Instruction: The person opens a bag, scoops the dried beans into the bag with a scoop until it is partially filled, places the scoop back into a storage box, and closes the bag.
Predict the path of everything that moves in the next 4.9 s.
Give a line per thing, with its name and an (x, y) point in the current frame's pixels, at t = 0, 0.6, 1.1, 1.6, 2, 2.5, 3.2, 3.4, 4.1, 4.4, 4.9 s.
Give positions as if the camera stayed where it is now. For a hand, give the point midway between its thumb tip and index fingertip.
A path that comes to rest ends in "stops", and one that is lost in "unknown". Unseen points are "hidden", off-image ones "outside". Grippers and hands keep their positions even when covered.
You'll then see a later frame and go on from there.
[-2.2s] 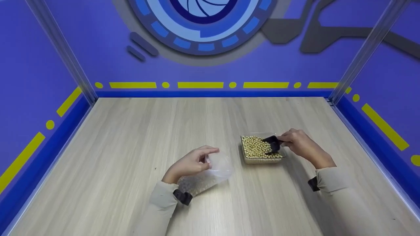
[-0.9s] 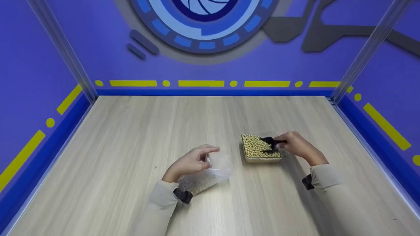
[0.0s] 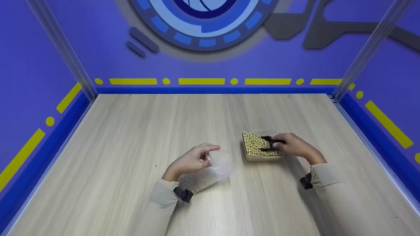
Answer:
black plastic scoop: (268, 144) (267, 143) (267, 143) (266, 143) (266, 143) (265, 142) (265, 141) (265, 141) (265, 138) (261, 139) (250, 143)
right hand: (274, 144) (275, 144) (276, 144) (277, 143) (278, 143) (279, 142) (279, 142) (278, 142) (279, 140) (275, 141) (263, 144)

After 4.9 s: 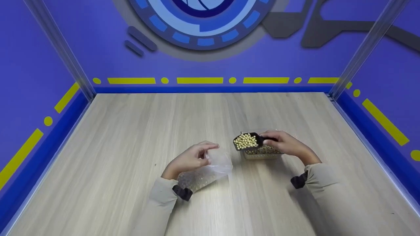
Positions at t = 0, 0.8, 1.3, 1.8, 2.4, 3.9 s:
black plastic scoop: (249, 141) (237, 147) (234, 148) stops
right hand: (262, 142) (250, 147) (248, 147) stops

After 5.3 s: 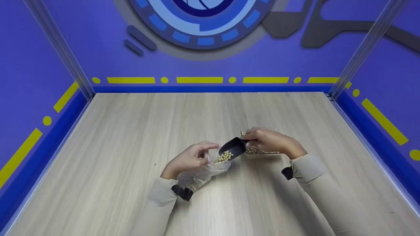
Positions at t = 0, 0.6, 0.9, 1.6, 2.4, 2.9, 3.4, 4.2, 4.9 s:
clear plastic zip bag: (205, 171) (205, 171) (205, 171) (203, 169) stops
black plastic scoop: (232, 148) (233, 148) (235, 146) (246, 137) (267, 132) (276, 132) (278, 134) (279, 138) (276, 140)
left hand: (216, 155) (216, 155) (216, 154) (211, 151) (206, 149) (208, 150) stops
right hand: (246, 145) (246, 145) (248, 141) (260, 136) (279, 130) (286, 130) (288, 131) (286, 137) (283, 140)

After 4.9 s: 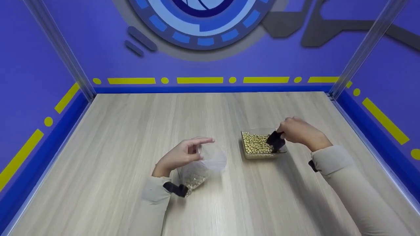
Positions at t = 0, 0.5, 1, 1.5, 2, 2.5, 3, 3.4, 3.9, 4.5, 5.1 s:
black plastic scoop: (276, 140) (274, 141) (273, 141) (270, 142) (267, 142) (265, 143) stops
right hand: (283, 139) (281, 139) (282, 138) (279, 140) (275, 140) (271, 142) stops

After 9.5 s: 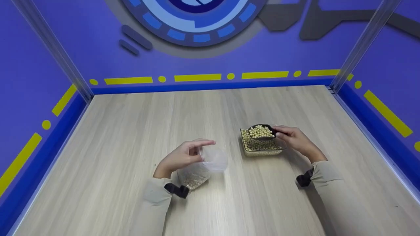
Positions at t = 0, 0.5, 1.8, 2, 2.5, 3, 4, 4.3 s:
black plastic scoop: (262, 132) (264, 130) (245, 136) (241, 138) (233, 144) stops
right hand: (275, 133) (277, 131) (257, 135) (253, 137) (247, 140) stops

